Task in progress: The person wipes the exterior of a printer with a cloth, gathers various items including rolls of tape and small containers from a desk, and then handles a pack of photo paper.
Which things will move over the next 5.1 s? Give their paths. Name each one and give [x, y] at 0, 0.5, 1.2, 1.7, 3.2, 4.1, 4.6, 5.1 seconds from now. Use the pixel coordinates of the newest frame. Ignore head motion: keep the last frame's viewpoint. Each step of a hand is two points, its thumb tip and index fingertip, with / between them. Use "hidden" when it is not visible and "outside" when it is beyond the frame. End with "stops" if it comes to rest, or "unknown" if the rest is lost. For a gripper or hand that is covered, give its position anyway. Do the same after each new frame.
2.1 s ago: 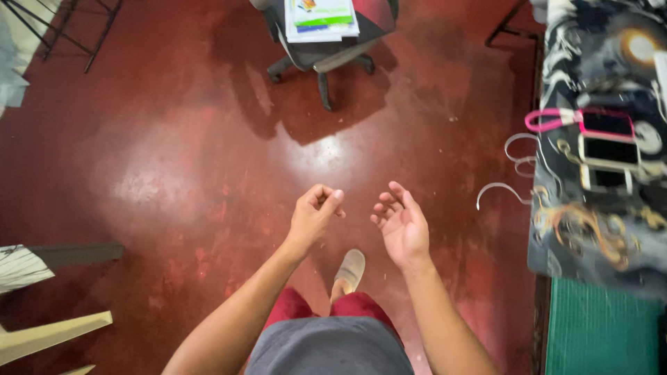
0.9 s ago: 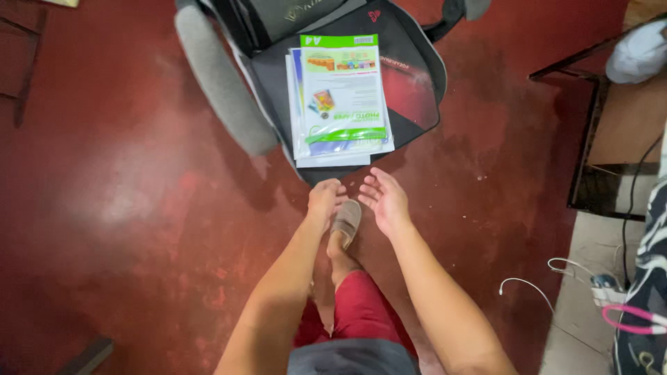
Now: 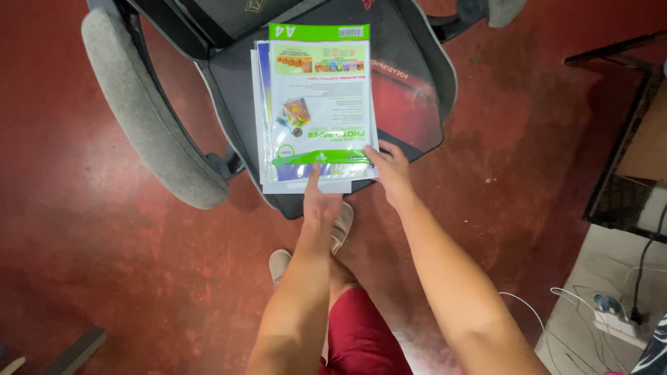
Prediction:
green and white A4 photo paper pack: [321, 99] [344, 106] [402, 244] outside outside outside outside outside
stack of white paper sheets: [297, 189] [295, 175] [307, 259] outside outside outside stops
left hand: [317, 164]/[323, 154] [317, 168]/[306, 155] [338, 268]/[336, 250] outside outside outside outside outside
right hand: [368, 151]/[376, 145] [357, 172]/[361, 163] [423, 250]/[424, 228] outside outside outside outside outside

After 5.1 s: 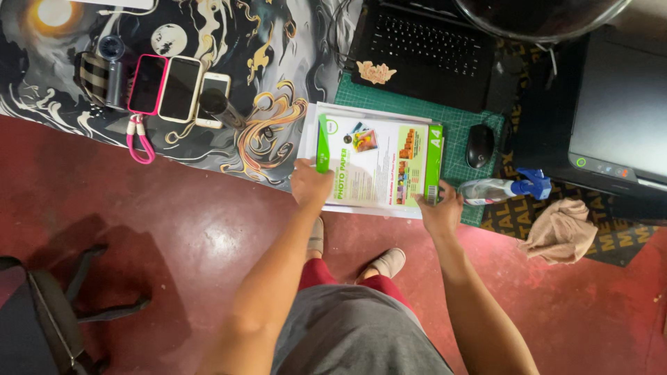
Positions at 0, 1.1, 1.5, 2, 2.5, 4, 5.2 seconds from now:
green and white A4 photo paper pack: [379, 161] [382, 141] [351, 159] [303, 145] [351, 162] [376, 154] [321, 143]
small white paper sheet: hidden hidden [431, 172] [416, 177] [439, 159] [439, 159] hidden
left hand: [328, 170]/[307, 161] [325, 155]/[327, 137] [311, 170]/[308, 150] [265, 163]/[260, 140] [305, 178]/[305, 160] [324, 156]/[324, 141] [274, 163]/[271, 149]
right hand: [416, 198]/[440, 184] [436, 151]/[440, 135] [423, 182]/[428, 163] [415, 190]/[421, 166] [426, 168]/[425, 156] [433, 163]/[445, 135] [403, 214]/[401, 213]

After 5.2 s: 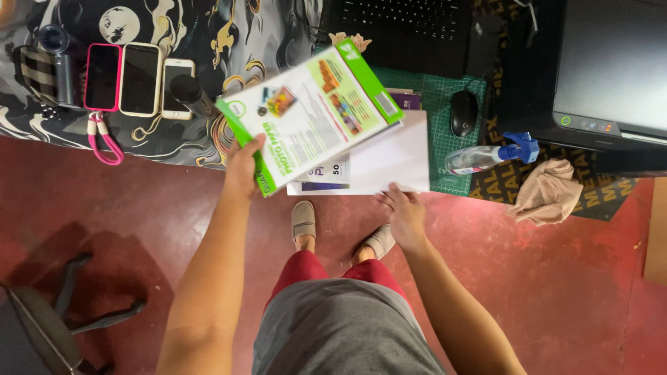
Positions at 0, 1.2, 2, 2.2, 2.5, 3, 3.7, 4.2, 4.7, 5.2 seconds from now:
green and white A4 photo paper pack: [310, 117] [350, 139] [361, 137] [362, 134] [361, 134] [360, 136] [362, 112] [366, 106] [368, 103] [372, 132]
left hand: [262, 138]/[258, 124] [310, 134]/[283, 126] [305, 131]/[297, 138] [307, 127]/[301, 135] [311, 128]/[307, 130] [306, 134]/[303, 122] [300, 119]/[298, 114] [291, 109]/[304, 111] [307, 120]/[301, 98] [309, 136]/[306, 120]
right hand: [394, 187]/[392, 186] [398, 149]/[408, 148] [405, 144]/[427, 139] [405, 141]/[424, 138] [405, 143]/[431, 132] [404, 144]/[406, 127] [405, 128]/[406, 95] [412, 122]/[412, 93] [414, 127]/[418, 104] [417, 145]/[427, 125]

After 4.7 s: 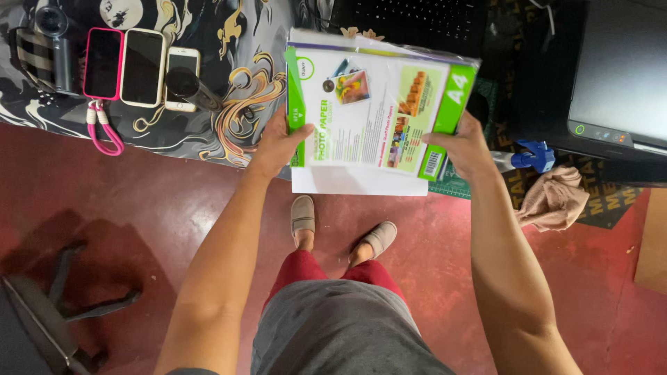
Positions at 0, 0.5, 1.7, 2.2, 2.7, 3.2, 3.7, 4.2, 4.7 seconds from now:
green and white A4 photo paper pack: [377, 110] [380, 139] [377, 139] [384, 138] [385, 134] [378, 138] [367, 120] [330, 180] [311, 196]
left hand: [313, 128]/[306, 104] [314, 143]/[311, 127] [314, 147]/[309, 117] [314, 111]/[311, 114] [330, 139]/[302, 90] [314, 140]/[306, 115] [299, 131]/[294, 105] [281, 193]/[287, 187] [273, 225]/[281, 215]
right hand: [425, 136]/[430, 112] [427, 153]/[438, 132] [480, 131]/[461, 133] [470, 127]/[458, 136] [472, 125]/[451, 132] [414, 158]/[442, 138] [416, 157]/[425, 129] [386, 182]/[383, 154] [367, 174]/[357, 149]

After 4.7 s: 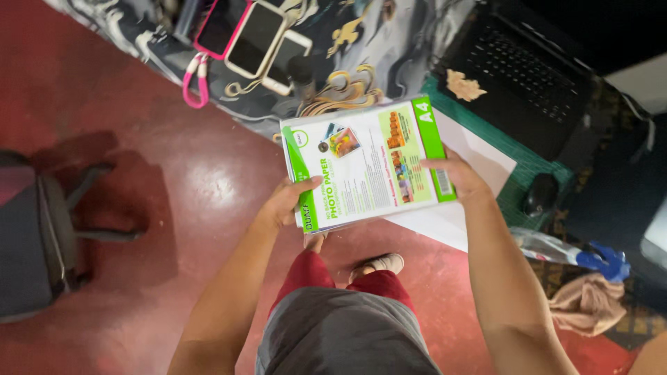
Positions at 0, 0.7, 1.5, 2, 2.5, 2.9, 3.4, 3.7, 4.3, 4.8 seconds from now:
green and white A4 photo paper pack: [367, 164] [351, 111] [355, 97] stops
stack of white paper sheets: [453, 182] [453, 182] [453, 182] [453, 182] [449, 168] [457, 168] [463, 193] [462, 202] [468, 197] [470, 186]
left hand: [318, 181]/[324, 178] [329, 148]/[330, 142] [333, 183]/[326, 186] [342, 184]/[341, 179] [393, 189]/[396, 189] [403, 188]/[394, 189] [378, 198]/[383, 196] [366, 186]/[365, 186] [357, 191]/[356, 189] [362, 172]/[355, 174]
right hand: [422, 163]/[417, 140] [396, 123]/[398, 108] [451, 208]/[452, 201] [463, 230]/[475, 222] [468, 213]/[465, 215] [479, 203]/[469, 201] [469, 231]/[466, 223] [469, 243]/[466, 236] [484, 232]/[486, 225] [483, 221]/[484, 217]

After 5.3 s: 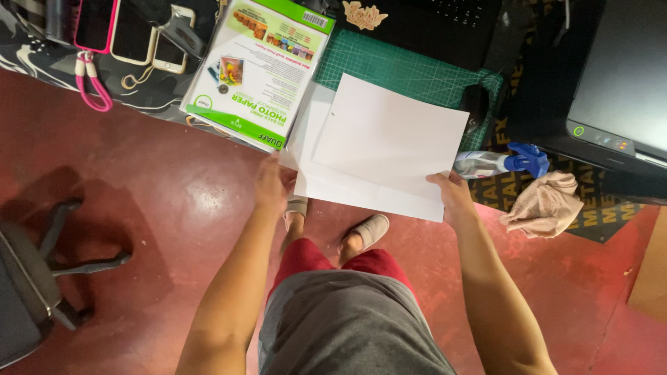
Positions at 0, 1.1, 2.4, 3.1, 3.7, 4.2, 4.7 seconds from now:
stack of white paper sheets: [377, 146] [383, 143] [395, 108] [386, 92] [347, 153] [390, 200] [504, 236]
left hand: [276, 159]/[280, 158] [324, 153]/[318, 140] [330, 100]/[327, 82] [314, 100]/[312, 82] [279, 173]/[282, 150] [324, 228]/[322, 201] [445, 272]/[443, 246]
right hand: [430, 178]/[430, 174] [424, 173]/[427, 163] [443, 134]/[447, 126] [436, 126]/[445, 113] [424, 182]/[417, 154] [536, 260]/[477, 228] [641, 338]/[609, 269]

